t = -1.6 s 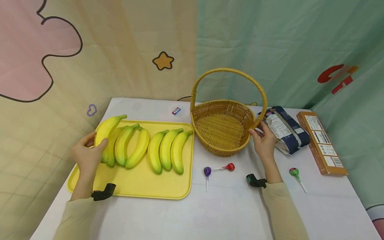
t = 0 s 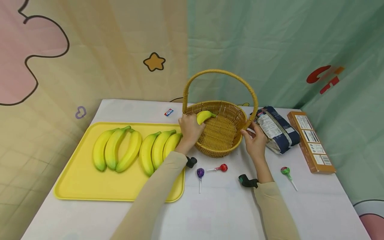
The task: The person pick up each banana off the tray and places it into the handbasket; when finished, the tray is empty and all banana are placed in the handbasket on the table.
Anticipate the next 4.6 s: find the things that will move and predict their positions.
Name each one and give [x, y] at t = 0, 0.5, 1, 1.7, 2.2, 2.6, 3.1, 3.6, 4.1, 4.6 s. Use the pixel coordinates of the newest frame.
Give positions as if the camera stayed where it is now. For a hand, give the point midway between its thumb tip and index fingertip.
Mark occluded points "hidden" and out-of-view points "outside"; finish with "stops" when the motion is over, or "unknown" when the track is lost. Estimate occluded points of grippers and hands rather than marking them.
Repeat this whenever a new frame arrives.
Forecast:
yellow banana: [201, 118] [201, 125] [198, 127] stops
yellow banana: [99, 148] [99, 148] [99, 148] [99, 148] [96, 148] [92, 139] [162, 129] [208, 119] [209, 122] [211, 130]
left hand: [199, 122] [200, 119] [137, 130] [93, 140] [94, 144] [89, 138] [163, 125] [208, 116] [210, 119] [210, 120]

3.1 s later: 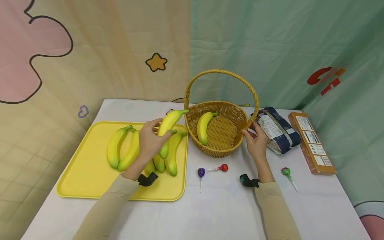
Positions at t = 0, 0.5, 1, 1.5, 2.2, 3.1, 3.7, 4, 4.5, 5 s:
yellow banana: [166, 127] [210, 118] [211, 121] [213, 129] [211, 133] stops
yellow banana: [113, 146] [113, 146] [113, 146] [113, 146] [113, 146] [113, 146] [114, 139] [139, 131] [213, 120] [223, 124]
left hand: [164, 124] [209, 116] [211, 119] [211, 120] [171, 124] [110, 136] [110, 136] [139, 127] [214, 117] [223, 120]

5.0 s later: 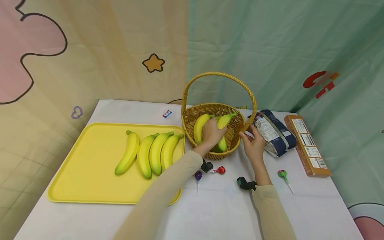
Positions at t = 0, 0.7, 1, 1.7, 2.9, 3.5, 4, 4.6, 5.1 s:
yellow banana: [222, 126] [220, 130] [218, 135] stops
yellow banana: [130, 153] [130, 153] [130, 153] [130, 153] [132, 141] [217, 130] [229, 131] [228, 135] [228, 135]
left hand: [221, 122] [217, 121] [217, 125] [120, 134] [129, 142] [212, 134] [227, 134] [223, 133] [166, 132]

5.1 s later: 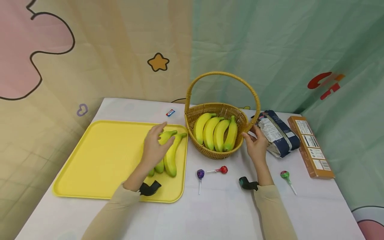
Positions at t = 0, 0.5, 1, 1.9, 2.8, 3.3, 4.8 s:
yellow banana: [150, 172] [150, 172] [146, 153] [204, 111] [201, 118] stops
yellow banana: [160, 164] [160, 164] [160, 164] [160, 164] [160, 164] [160, 164] [179, 125]
left hand: [169, 130] [143, 138] [144, 145] [204, 108] [197, 119] [149, 132] [179, 122]

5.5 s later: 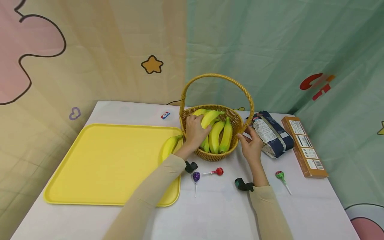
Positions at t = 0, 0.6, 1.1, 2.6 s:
yellow banana: [206, 121] [202, 129] stops
yellow banana: [168, 149] [168, 149] [168, 149] [193, 127]
left hand: [206, 120] [196, 126] [153, 136] [193, 124]

